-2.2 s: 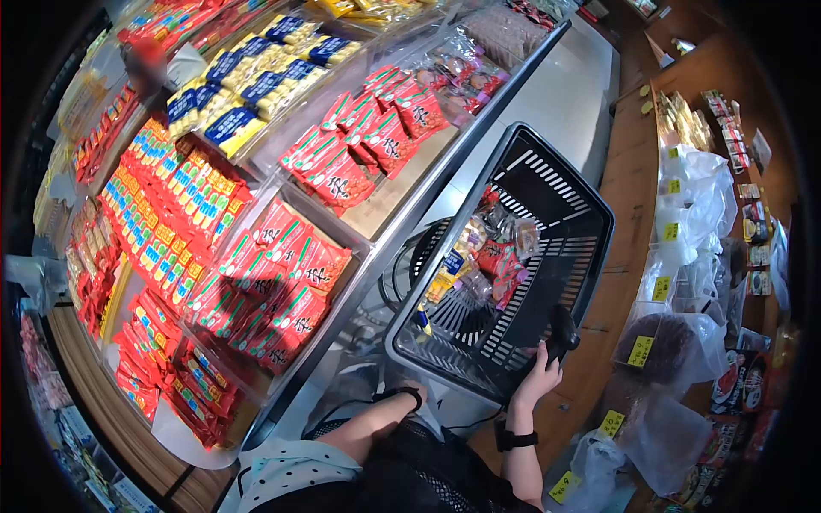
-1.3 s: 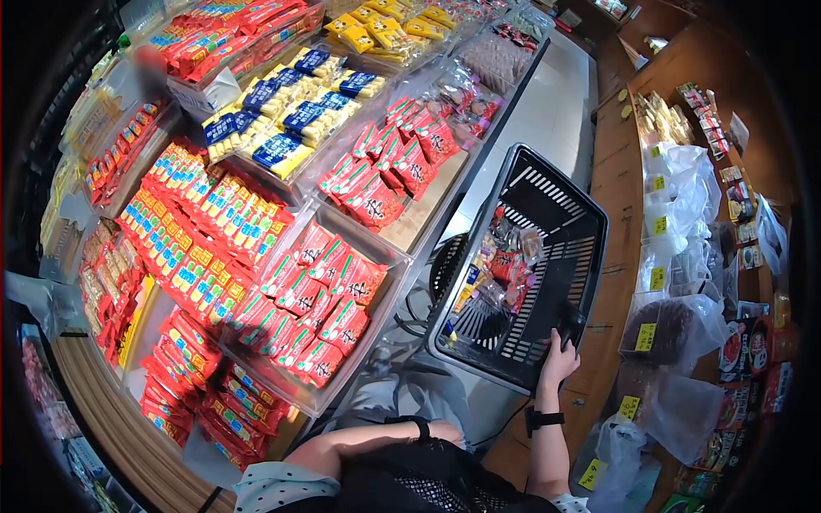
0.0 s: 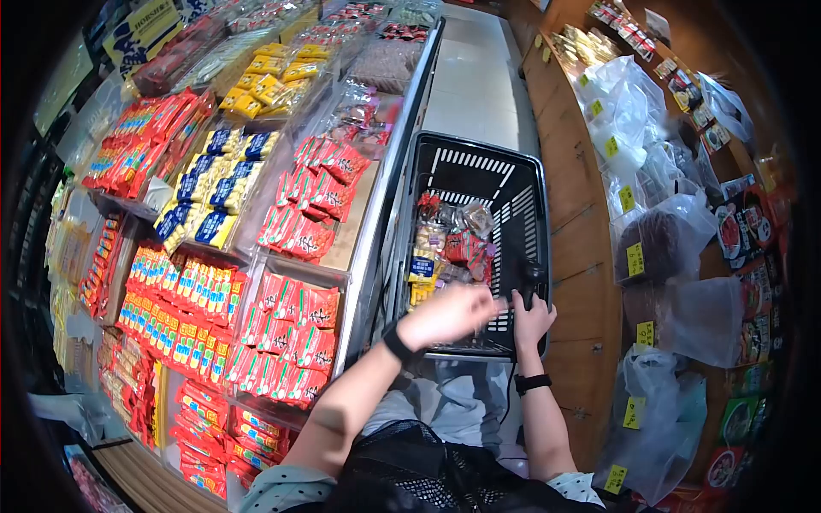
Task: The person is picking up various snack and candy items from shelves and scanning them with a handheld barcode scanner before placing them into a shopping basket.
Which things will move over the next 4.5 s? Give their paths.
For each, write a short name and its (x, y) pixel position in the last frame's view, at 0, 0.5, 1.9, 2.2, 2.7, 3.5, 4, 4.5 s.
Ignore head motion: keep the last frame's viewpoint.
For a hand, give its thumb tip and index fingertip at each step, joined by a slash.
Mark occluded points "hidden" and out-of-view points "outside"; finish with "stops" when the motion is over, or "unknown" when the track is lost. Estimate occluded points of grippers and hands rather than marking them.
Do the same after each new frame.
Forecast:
black shopping basket cart: (477, 246) (482, 234) (493, 234) (485, 237) (477, 240) (487, 243) (488, 243) (493, 238)
black handheld barcode scanner: (527, 278) (532, 268) (541, 268) (539, 271) (538, 274) (539, 273) (541, 271) (541, 265)
red snack packet: (459, 248) (459, 248) (488, 243) (482, 238) (315, 220) (328, 228) (320, 240) (320, 240)
left hand: (500, 310)/(482, 311) (475, 268)/(460, 234) (499, 235)/(500, 229) (494, 235)/(493, 226) (323, 213)/(296, 199) (330, 244)/(324, 216) (319, 218)/(297, 233) (413, 198)/(404, 181)
right hand: (514, 294)/(523, 298) (519, 284)/(529, 286) (534, 287)/(533, 293) (529, 292)/(532, 296) (527, 292)/(526, 302) (530, 288)/(530, 295) (530, 288)/(532, 294) (531, 283)/(536, 287)

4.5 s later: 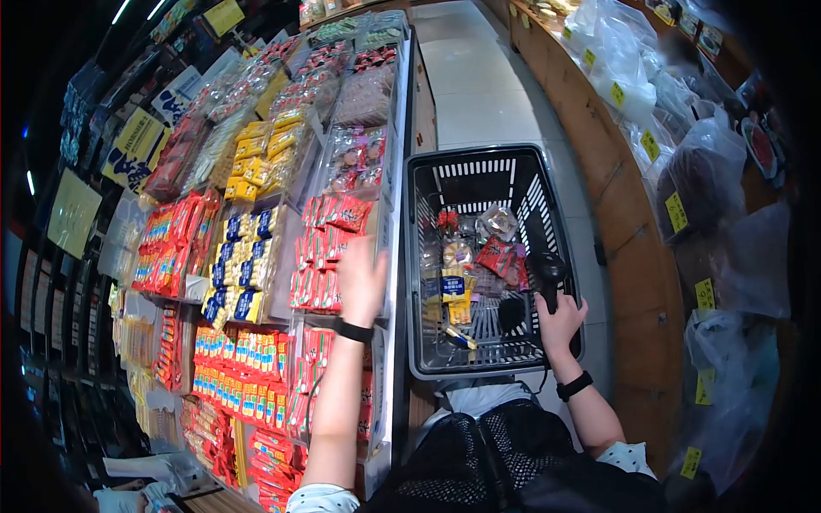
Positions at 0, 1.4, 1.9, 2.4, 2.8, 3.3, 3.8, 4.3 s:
black shopping basket cart: (489, 259) (490, 238) (488, 253) (479, 259) (476, 264) (479, 262) (487, 261) (487, 256)
red snack packet: (502, 260) (507, 256) (507, 241) (460, 231) (358, 238) (347, 252) stops
left hand: (385, 254)/(373, 240) (498, 248)/(504, 240) (492, 240)/(499, 239) (442, 242)/(449, 238) (335, 260)/(334, 256) (326, 256)/(338, 259) (383, 221)/(390, 214) (484, 279)/(479, 274)

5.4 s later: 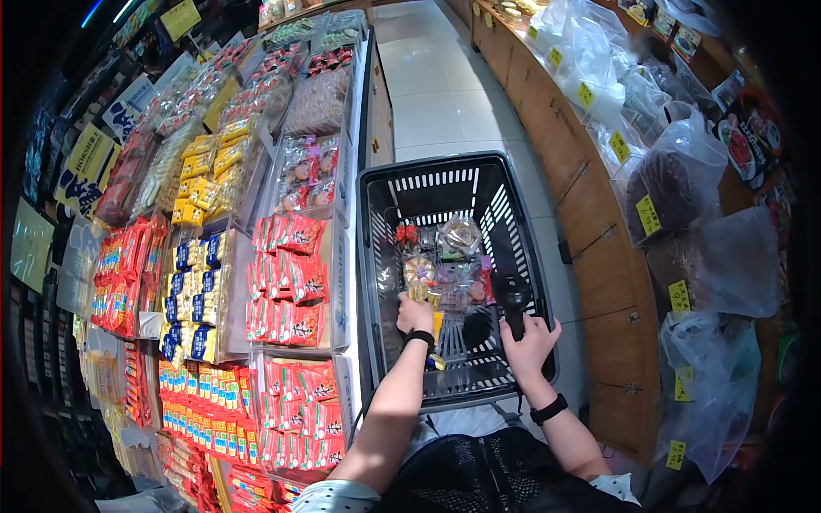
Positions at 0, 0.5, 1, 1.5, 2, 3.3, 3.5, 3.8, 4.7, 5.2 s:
black shopping basket cart: (452, 276) (447, 280) (442, 283) (447, 286) (432, 310) (437, 299) (443, 301) (460, 292) (452, 283) (442, 283)
black handheld barcode scanner: (511, 295) (506, 301) (503, 298) (503, 298) (506, 317) (500, 309) (507, 306) (513, 301) (507, 296) (497, 301)
blue and yellow snack packet: (418, 295) (453, 287) (460, 286) (465, 293) (344, 304) (179, 288) hidden hidden hidden hidden
blue and yellow snack packet: (435, 362) (435, 362) (435, 362) (435, 362) (435, 362) (435, 362) (435, 362) (429, 347) (406, 288) (424, 289)
left hand: (421, 303)/(405, 293) (446, 289)/(445, 274) (468, 301)/(452, 280) (463, 295)/(461, 283) (351, 321)/(339, 298) (222, 306)/(214, 284) (393, 350)/(389, 325) (443, 368)/(443, 363) (415, 285)/(428, 281) (400, 266)/(442, 265)
right hand: (504, 323)/(519, 314) (502, 328)/(515, 318) (500, 330)/(514, 316) (502, 329)/(515, 313) (503, 344)/(514, 334) (498, 338)/(513, 326) (503, 331)/(515, 324) (510, 325)/(520, 319) (503, 323)/(516, 314) (498, 332)/(511, 317)

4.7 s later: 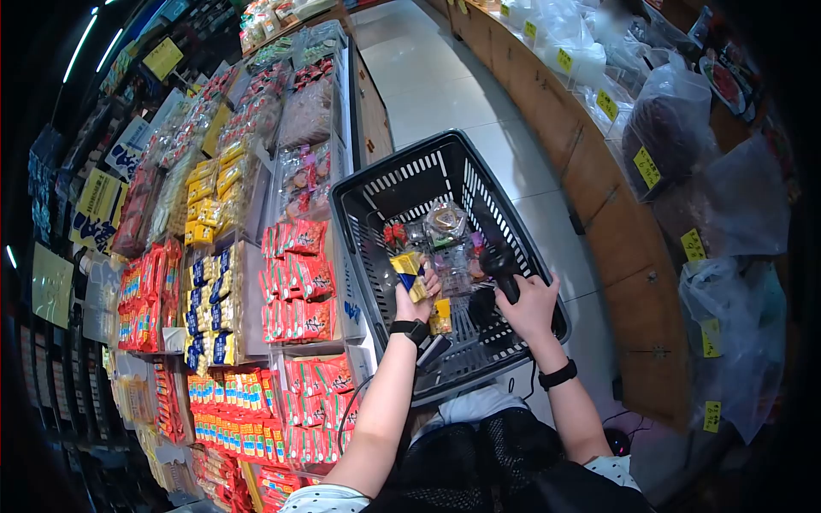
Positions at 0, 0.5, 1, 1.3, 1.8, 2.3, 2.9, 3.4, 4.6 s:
black shopping basket cart: (443, 260) (433, 262) (426, 271) (419, 282) (416, 299) (421, 296) (420, 272) (405, 210) (410, 111)
black handheld barcode scanner: (499, 265) (489, 271) (488, 290) (493, 297) (501, 312) (500, 305) (495, 274) (459, 217) (447, 123)
blue and yellow snack packet: (409, 276) (424, 273) (438, 281) (380, 287) (201, 356) (206, 353) (206, 353) (206, 353) hidden
left hand: (412, 269)/(424, 264) (391, 251)/(434, 245) (406, 266)/(440, 258) (344, 288)/(363, 274) (180, 355)/(192, 360) (280, 407)/(268, 394) (403, 378)/(399, 367) (391, 303)/(385, 298) (387, 192)/(383, 189)
right hand: (499, 293)/(512, 283) (493, 302)/(506, 286) (492, 322)/(502, 307) (496, 331)/(505, 329) (501, 334)/(509, 336) (500, 330)/(510, 332) (492, 301)/(502, 301) (467, 240)/(476, 249) (451, 139)/(460, 142)

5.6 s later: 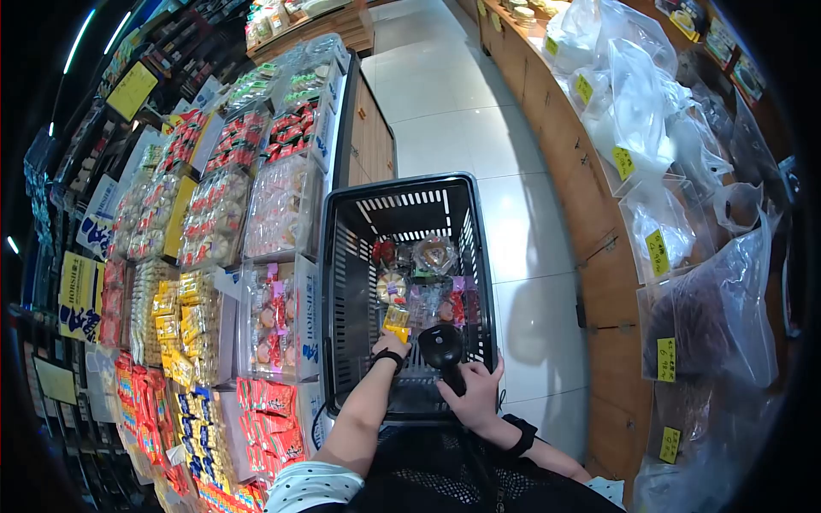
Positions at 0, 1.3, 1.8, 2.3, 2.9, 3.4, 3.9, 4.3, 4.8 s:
black shopping basket cart: (408, 295) (375, 314) (373, 324) (378, 332) (387, 308) (393, 301) (388, 309) (379, 315) (374, 324)
yellow snack packet: (396, 328) (319, 329) (175, 358) (170, 348) (170, 332) stops
yellow snack packet: hidden (386, 338) (386, 338) (386, 338) (392, 319) (402, 323) (409, 325) (393, 330) (198, 341)
left hand: (411, 344)/(380, 326) (271, 342)/(294, 338) (168, 359)/(170, 378) (172, 359)/(159, 369) (408, 338)/(389, 326) (407, 326)/(385, 313) (398, 321)/(401, 308) (378, 326)/(382, 309) (200, 353)/(183, 344)
right hand: (440, 385)/(453, 365) (439, 390)/(450, 380) (444, 392)/(453, 384) (440, 396)/(453, 390) (436, 380)/(453, 370) (437, 377)/(452, 366) (434, 382)/(451, 371) (434, 389)/(450, 380) (437, 392)/(450, 388)

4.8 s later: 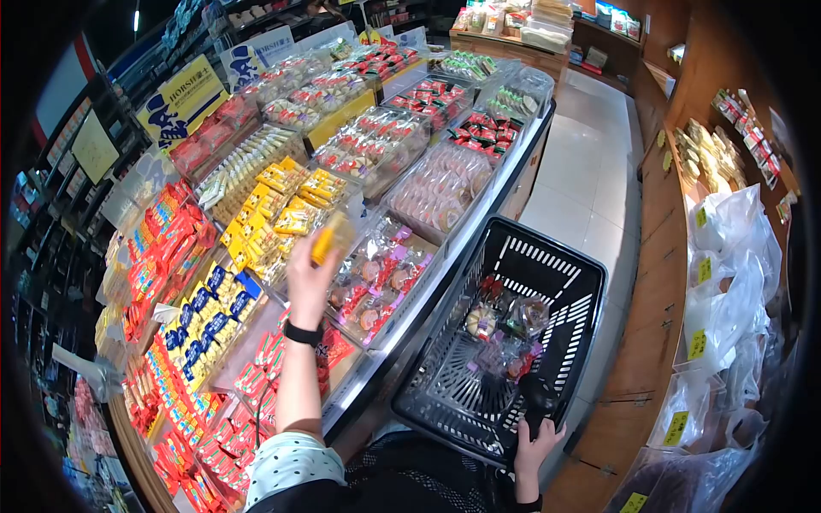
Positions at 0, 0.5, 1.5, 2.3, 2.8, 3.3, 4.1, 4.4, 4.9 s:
black shopping basket cart: (504, 340) (512, 336) (509, 319) (516, 317) (526, 331) (531, 319) (554, 220) (549, 215) (540, 217)
black handheld barcode scanner: (538, 395) (539, 391) (533, 376) (540, 376) (543, 382) (550, 371) (585, 257) (577, 257) (579, 259)
yellow snack packet: (330, 240) (308, 212) stops
round pastry in clear wrapper: hidden hidden (501, 344) (501, 344) (501, 344) (501, 336) (548, 232) (553, 266) (539, 237)
left hand: (337, 254)/(324, 231) (325, 211)/(312, 204) (482, 331)/(487, 311) (493, 332)/(495, 298) (487, 349)/(484, 319) (500, 354)/(493, 309) (558, 241)/(556, 214) (559, 262)/(561, 245) (552, 225)/(532, 222)
right hand: (521, 423)/(529, 426) (522, 419)/(534, 415) (515, 401)/(530, 403) (525, 396)/(538, 394) (531, 407)/(543, 404) (539, 396)/(550, 394) (578, 276)/(580, 281) (571, 273)/(576, 271) (571, 273)/(575, 272)

